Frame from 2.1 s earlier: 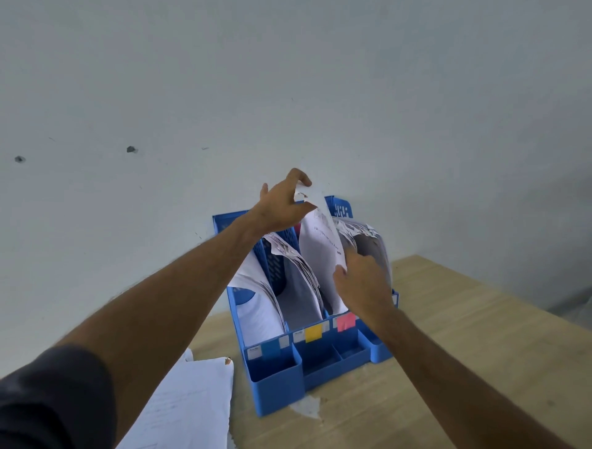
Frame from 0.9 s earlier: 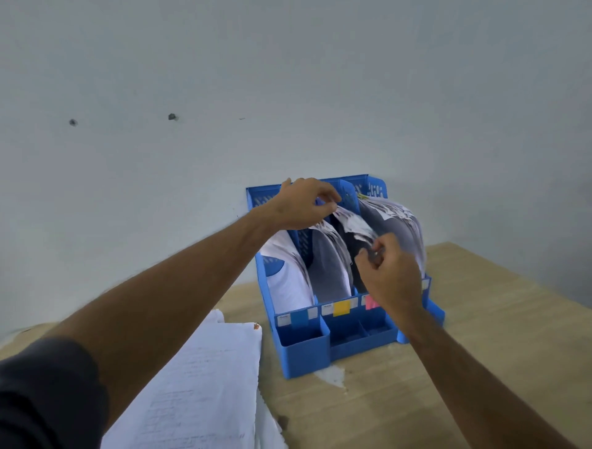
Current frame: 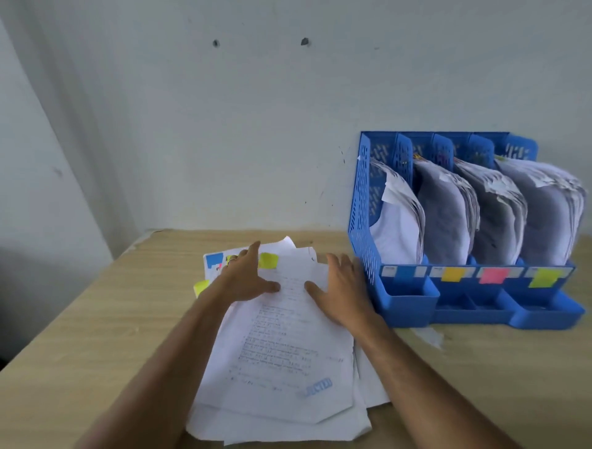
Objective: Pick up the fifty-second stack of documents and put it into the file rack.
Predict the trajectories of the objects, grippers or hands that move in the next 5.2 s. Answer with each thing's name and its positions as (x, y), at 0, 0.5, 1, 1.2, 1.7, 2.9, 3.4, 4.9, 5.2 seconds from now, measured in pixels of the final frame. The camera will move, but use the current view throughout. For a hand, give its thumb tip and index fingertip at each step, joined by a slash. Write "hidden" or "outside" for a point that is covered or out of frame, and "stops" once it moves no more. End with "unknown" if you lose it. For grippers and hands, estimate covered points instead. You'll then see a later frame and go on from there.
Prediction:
stamped document with lime-green tab: (278, 341) (280, 336) (292, 301) (325, 271) (470, 249) (587, 194) (551, 177) (529, 200) (537, 202)
left hand: (279, 287)/(259, 241) (262, 253)/(261, 253) (250, 204)/(250, 206) (265, 176)/(267, 178) (414, 145)/(406, 133) (563, 111)/(519, 104) (551, 106)/(541, 105) (535, 164)/(533, 145) (490, 162)/(494, 144)
right hand: (307, 280)/(328, 258) (330, 261)/(326, 265) (335, 222)/(349, 209) (366, 225)/(365, 216) (500, 225)/(498, 214) outside (559, 213)/(571, 199) (555, 208)/(569, 210) (497, 190)/(507, 198)

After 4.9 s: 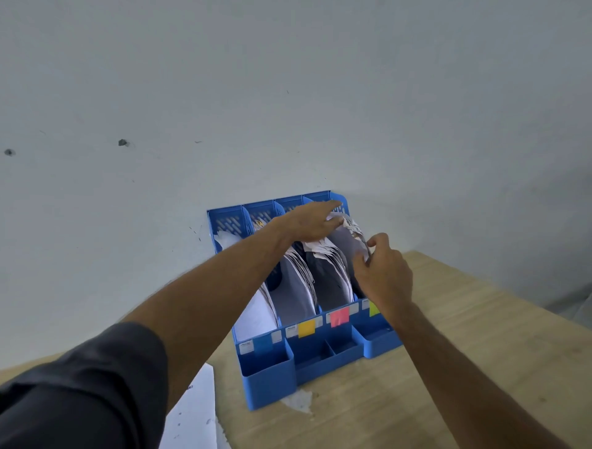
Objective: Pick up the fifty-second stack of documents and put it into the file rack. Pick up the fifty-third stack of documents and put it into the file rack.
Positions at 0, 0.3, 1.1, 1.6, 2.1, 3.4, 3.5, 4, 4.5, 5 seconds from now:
stamped document with orange tab: (192, 412) (192, 412) outside outside (108, 448) (319, 271) (323, 268) (286, 263) (280, 249) (287, 260)
left hand: (339, 218)/(338, 202) (300, 226)/(303, 210) (118, 424)/(117, 377) (102, 410)/(101, 392) (65, 358)/(64, 357) (293, 267)/(275, 254) (295, 264)/(269, 258) (275, 213)/(262, 233) (276, 207)/(246, 171) (282, 225)/(261, 202)
right hand: (361, 249)/(370, 248) (310, 248)/(318, 254) (162, 400)/(184, 357) (184, 352)/(187, 357) (159, 331)/(179, 311) (358, 253)/(351, 245) (362, 250)/(354, 245) (307, 244)/(312, 230) (304, 261)/(309, 254) (296, 277)/(302, 282)

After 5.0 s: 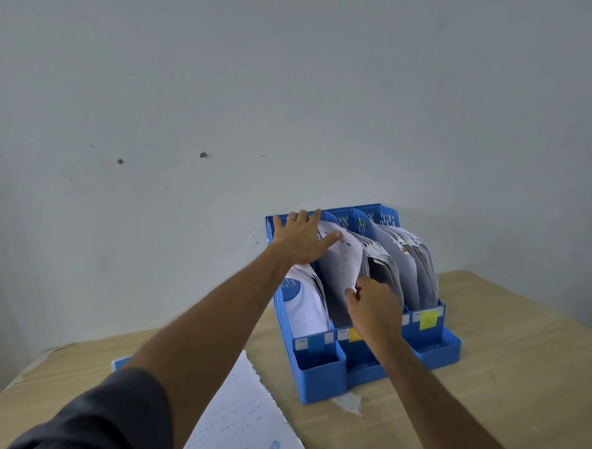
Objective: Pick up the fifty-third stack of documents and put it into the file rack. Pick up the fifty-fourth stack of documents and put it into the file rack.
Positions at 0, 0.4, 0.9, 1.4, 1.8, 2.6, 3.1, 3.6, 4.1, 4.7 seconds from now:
stamped document with orange tab: (340, 267) (338, 273) (337, 278) stops
stamped document with blue tab: (236, 412) (236, 412) (236, 412) outside (213, 446) (212, 372) (280, 309) (293, 279) (301, 256) (300, 268)
left hand: (337, 233)/(316, 211) (331, 233)/(322, 240) (249, 260)/(249, 259) (169, 408)/(159, 368) (160, 393)/(151, 383) (157, 323)/(155, 315) (265, 291)/(267, 286) (307, 240)/(303, 235) (308, 235)/(302, 236) (304, 239)/(309, 209)
right hand: (348, 283)/(353, 289) (351, 279)/(356, 293) (256, 305)/(268, 316) (224, 380)/(245, 361) (243, 357)/(244, 365) (238, 336)/(239, 316) (308, 281)/(304, 263) (315, 257)/(320, 241) (320, 273)/(324, 275) (305, 285)/(314, 284)

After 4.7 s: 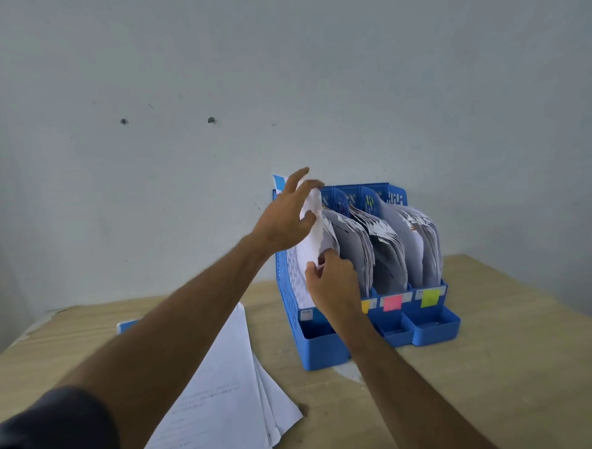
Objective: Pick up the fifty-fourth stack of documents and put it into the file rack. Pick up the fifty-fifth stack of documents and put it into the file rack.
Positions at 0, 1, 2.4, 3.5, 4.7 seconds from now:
stamped document with blue tab: (310, 241) (317, 276) stops
stamped document with lime-green tab: (213, 389) (213, 389) (178, 378) (430, 270) (482, 227)
left hand: (314, 213)/(321, 182) (254, 261)/(256, 249) (160, 298)/(154, 316) (373, 210)/(375, 210) (427, 235)/(428, 200)
right hand: (313, 258)/(321, 258) (255, 286)/(272, 298) (257, 301)/(253, 292) (423, 259)/(415, 256) (483, 207)/(475, 208)

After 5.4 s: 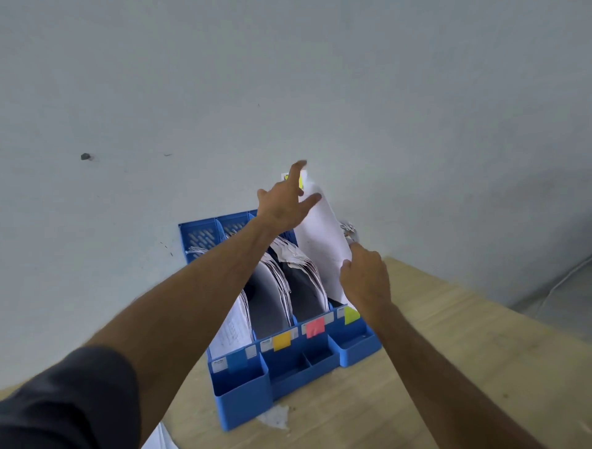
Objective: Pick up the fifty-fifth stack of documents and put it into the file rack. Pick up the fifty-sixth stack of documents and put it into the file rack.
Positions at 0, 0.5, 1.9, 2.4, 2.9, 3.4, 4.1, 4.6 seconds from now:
stamped document with lime-green tab: (324, 241) (322, 240) (324, 249) (324, 252) (327, 255) (326, 254) (324, 253) (317, 264)
left hand: (318, 195)/(302, 162) (303, 217)/(310, 180) (300, 210)/(295, 199) (287, 203)/(292, 200) (297, 206)/(301, 204) (290, 217)/(295, 209) (307, 223)/(307, 203) (229, 267)/(231, 243)
right hand: (350, 259)/(349, 245) (345, 267)/(346, 262) (340, 274)/(351, 282) (345, 242)/(357, 254) (353, 241)/(359, 251) (343, 240)/(346, 233) (338, 246)/(343, 226) (239, 266)/(235, 244)

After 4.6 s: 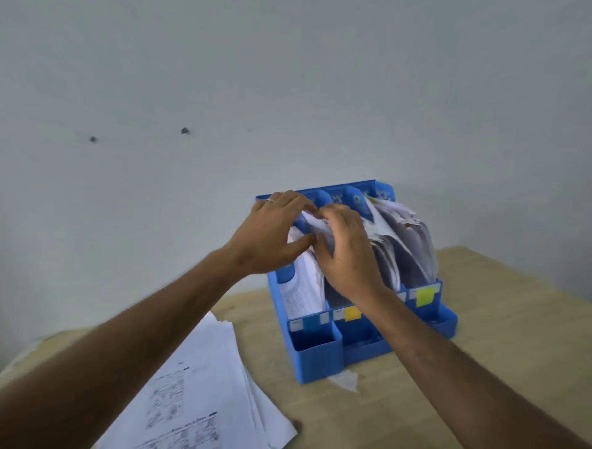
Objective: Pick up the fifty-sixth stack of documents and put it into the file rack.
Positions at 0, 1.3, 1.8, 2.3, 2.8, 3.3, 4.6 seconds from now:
comic-printed document with orange tab: (185, 393) (190, 420) (195, 359) (312, 304) (370, 270) (372, 251) (329, 249)
left hand: (313, 235)/(314, 213) (162, 361)/(138, 335) (147, 313)/(154, 299) (264, 252)/(264, 243) (310, 239)/(304, 217) (345, 255)/(340, 237) (309, 203)/(300, 196)
right hand: (320, 236)/(318, 214) (232, 332)/(239, 346) (231, 287)/(237, 282) (339, 255)/(334, 244) (397, 248)/(390, 244) (412, 218)/(424, 220) (348, 250)/(356, 265)

